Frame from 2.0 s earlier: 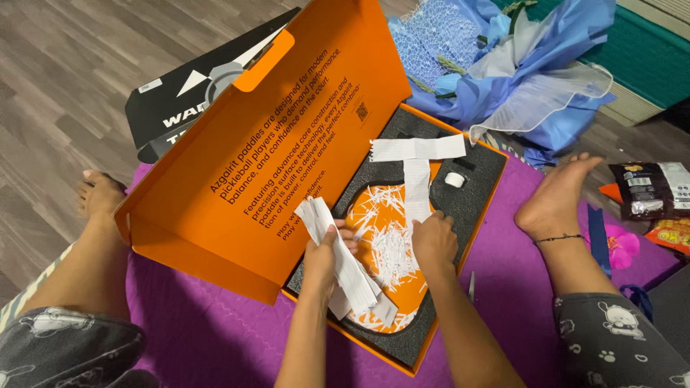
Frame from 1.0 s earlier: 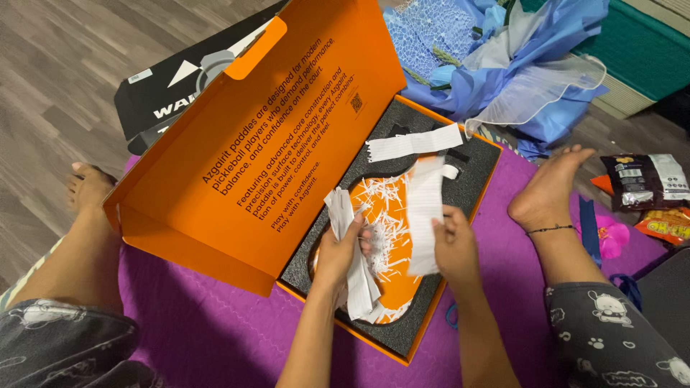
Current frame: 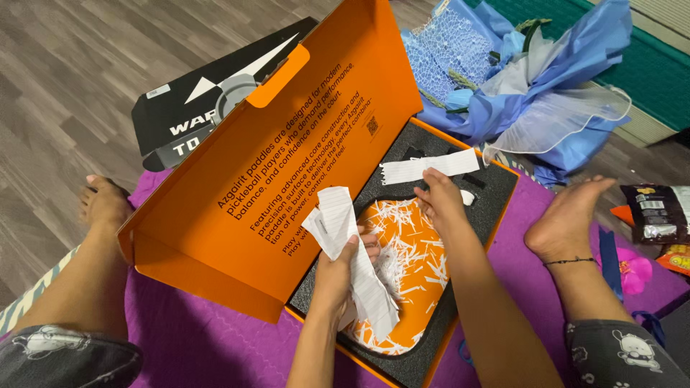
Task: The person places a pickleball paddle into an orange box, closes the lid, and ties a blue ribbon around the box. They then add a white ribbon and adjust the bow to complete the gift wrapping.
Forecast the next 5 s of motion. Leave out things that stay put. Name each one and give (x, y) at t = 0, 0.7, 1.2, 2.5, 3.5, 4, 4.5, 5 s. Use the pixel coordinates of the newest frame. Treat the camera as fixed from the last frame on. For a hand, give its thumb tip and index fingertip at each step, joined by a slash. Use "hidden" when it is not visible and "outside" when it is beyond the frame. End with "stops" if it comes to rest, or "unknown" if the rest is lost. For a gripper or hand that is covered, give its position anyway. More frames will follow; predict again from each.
bundle of white paper strips: (356, 262) (359, 263) (368, 268) (298, 383) outside stops
white paper strip: (430, 167) (436, 213) hidden hidden hidden hidden hidden hidden
shredded white paper: (399, 259) (399, 259) (399, 259) (399, 259) (408, 286) (396, 283) (396, 281) (396, 275)
left hand: (354, 238)/(362, 230) (361, 235)/(368, 233) (381, 246)/(384, 237) (291, 228)/(297, 215) (362, 284)/(373, 258) (356, 289)/(360, 268) (389, 306)/(374, 267) (369, 290)/(361, 258)
right hand: (427, 176)/(426, 172) (442, 228)/(441, 218) (379, 279)/(386, 242) (631, 191)/(603, 176) (424, 277)/(442, 243) (405, 291)/(401, 262) (398, 291)/(407, 260) (390, 316)/(386, 284)

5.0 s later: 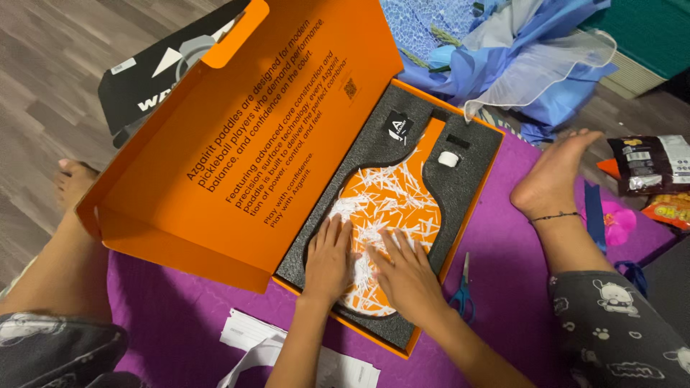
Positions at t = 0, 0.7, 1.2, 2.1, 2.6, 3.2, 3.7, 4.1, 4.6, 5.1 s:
shredded white paper: (375, 228) (382, 229) (386, 237) (410, 231) (433, 231) stops
gray pickleball paddle with purple grip: (668, 278) (668, 278) (668, 278) (668, 278) outside outside outside outside (609, 183) (475, 77)
looped navy blue ribbon: (632, 274) (632, 274) (632, 274) (632, 274) (632, 274) outside outside outside (686, 326) (668, 338)
left hand: (356, 251)/(346, 222) (344, 248)/(348, 229) (361, 241)/(357, 229) (449, 240)/(440, 217) (604, 262)/(605, 237) outside outside outside (649, 241)/(649, 224) (506, 139)/(521, 126)
right hand: (377, 274)/(372, 244) (356, 293)/(361, 257) (379, 261)/(379, 253) (627, 121)/(591, 134) (652, 136)/(617, 147) outside outside outside outside outside

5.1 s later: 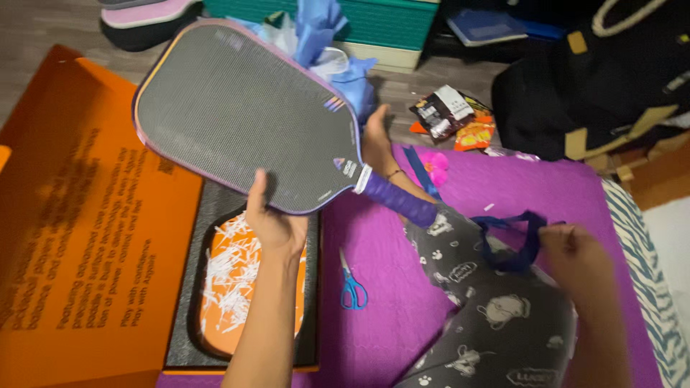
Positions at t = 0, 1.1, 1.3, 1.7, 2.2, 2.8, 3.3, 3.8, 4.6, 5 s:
orange paddle box: (170, 242) (170, 242) (170, 242) (170, 242) (170, 242) (170, 242) (170, 242) (170, 242) (170, 242) (163, 278)
gray pickleball paddle with purple grip: (253, 121) (261, 279) (250, 291) (233, 302) (245, 299) (243, 300) (241, 298) (233, 303) (238, 301) (240, 299)
looped navy blue ribbon: (511, 239) (461, 211) stops
left hand: (261, 175)/(277, 155) (158, 318)/(172, 302) (167, 354)/(172, 339) (183, 379)/(187, 373) (208, 376)/(212, 378) (206, 377)/(205, 382) (206, 373)/(203, 380) (185, 365)/(172, 376) (263, 219)/(251, 193) (257, 219)/(246, 189)
right hand: (543, 228)/(549, 226) (333, 227)/(310, 209) (308, 212)/(278, 192) (246, 205)/(225, 193) (250, 197)/(226, 193) (251, 202)/(230, 198) (252, 202)/(230, 198) (249, 203)/(227, 198) (260, 173)/(263, 154) (274, 163)/(271, 155)

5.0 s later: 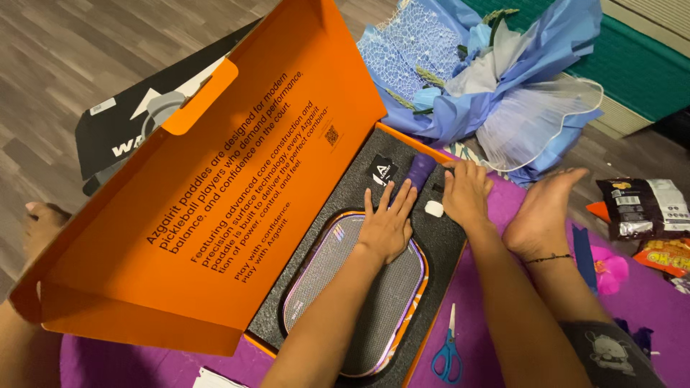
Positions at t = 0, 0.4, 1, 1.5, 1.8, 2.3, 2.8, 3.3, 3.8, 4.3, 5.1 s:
orange paddle box: (298, 226) (298, 228) (293, 229) (294, 227) (296, 227) (296, 227) (296, 227) (301, 221) (301, 217) (304, 198) (324, 205)
gray pickleball paddle with purple grip: (358, 288) (357, 291) (349, 293) (347, 293) (348, 292) (348, 293) (313, 278) stops
left hand: (408, 222)/(413, 188) (409, 225)/(414, 193) (406, 227)/(408, 189) (406, 234)/(408, 196) (404, 230)/(406, 195) (395, 239)/(390, 206) (279, 306)/(269, 286) (133, 296)/(112, 286) (110, 298)/(142, 283) (90, 198)/(126, 214) (136, 171)/(153, 163)
right hand: (447, 175)/(447, 165) (429, 172)/(438, 160) (446, 163)/(452, 166) (449, 162)/(455, 166) (418, 165)/(422, 158) (403, 196)/(409, 168) (422, 239)/(421, 215) (431, 174)/(436, 149) (464, 176)/(470, 169) (469, 228)/(475, 221) (465, 280)/(474, 264)

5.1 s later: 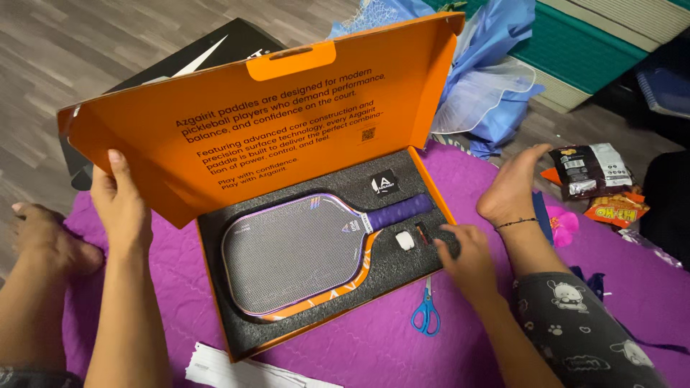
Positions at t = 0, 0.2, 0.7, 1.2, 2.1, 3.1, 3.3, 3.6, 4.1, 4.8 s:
small white tape roll: (404, 240) (404, 240) (402, 241) (404, 240) (394, 243) (413, 253) (416, 255) (410, 243) stops
left hand: (114, 156)/(130, 150) (114, 157)/(119, 145) (109, 164)/(75, 151) (402, 269)/(400, 232) (406, 279)/(387, 230) (410, 254)/(413, 240) (398, 259)/(396, 240) (406, 275)/(392, 244) (404, 282)/(391, 249) (403, 283)/(392, 250)
right hand: (439, 243)/(446, 227) (409, 248)/(416, 237) (398, 247)/(412, 237) (403, 240)/(417, 231) (409, 249)/(398, 227) (425, 261)/(421, 243) (422, 262)/(425, 245) (410, 249)/(420, 233) (403, 244)/(411, 232) (412, 262)/(411, 234)

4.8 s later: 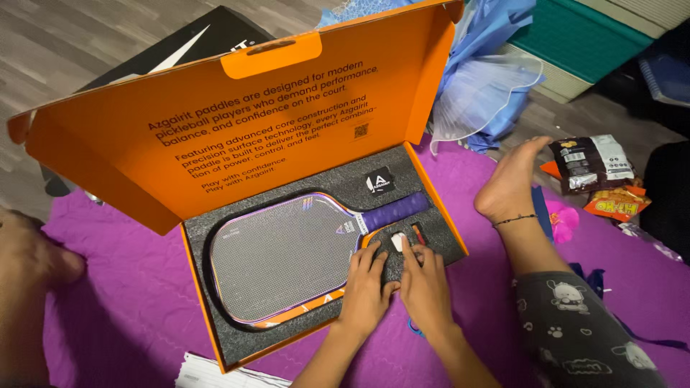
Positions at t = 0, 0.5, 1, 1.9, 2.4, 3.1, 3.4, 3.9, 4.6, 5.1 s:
small red block in clear packet: (418, 235) (418, 235) (418, 235) (417, 234) (416, 233) (416, 231) (426, 231) (408, 237) (392, 249) (429, 233)
left hand: (395, 288)/(384, 253) (394, 287)/(385, 254) (395, 284)/(385, 253) (397, 284)/(384, 254) (402, 288)/(391, 256) (399, 295)/(394, 257) (407, 272)/(393, 250) (400, 239)/(403, 232) (380, 239)/(376, 230) (373, 240)/(370, 233)
right hand: (405, 266)/(403, 236) (404, 267)/(402, 239) (404, 271)/(405, 251) (424, 228)/(423, 227) (421, 232)/(421, 231) (419, 229)/(424, 224) (437, 226)/(437, 226) (435, 242)/(423, 232) (412, 249)/(403, 239) (437, 243)/(440, 236)

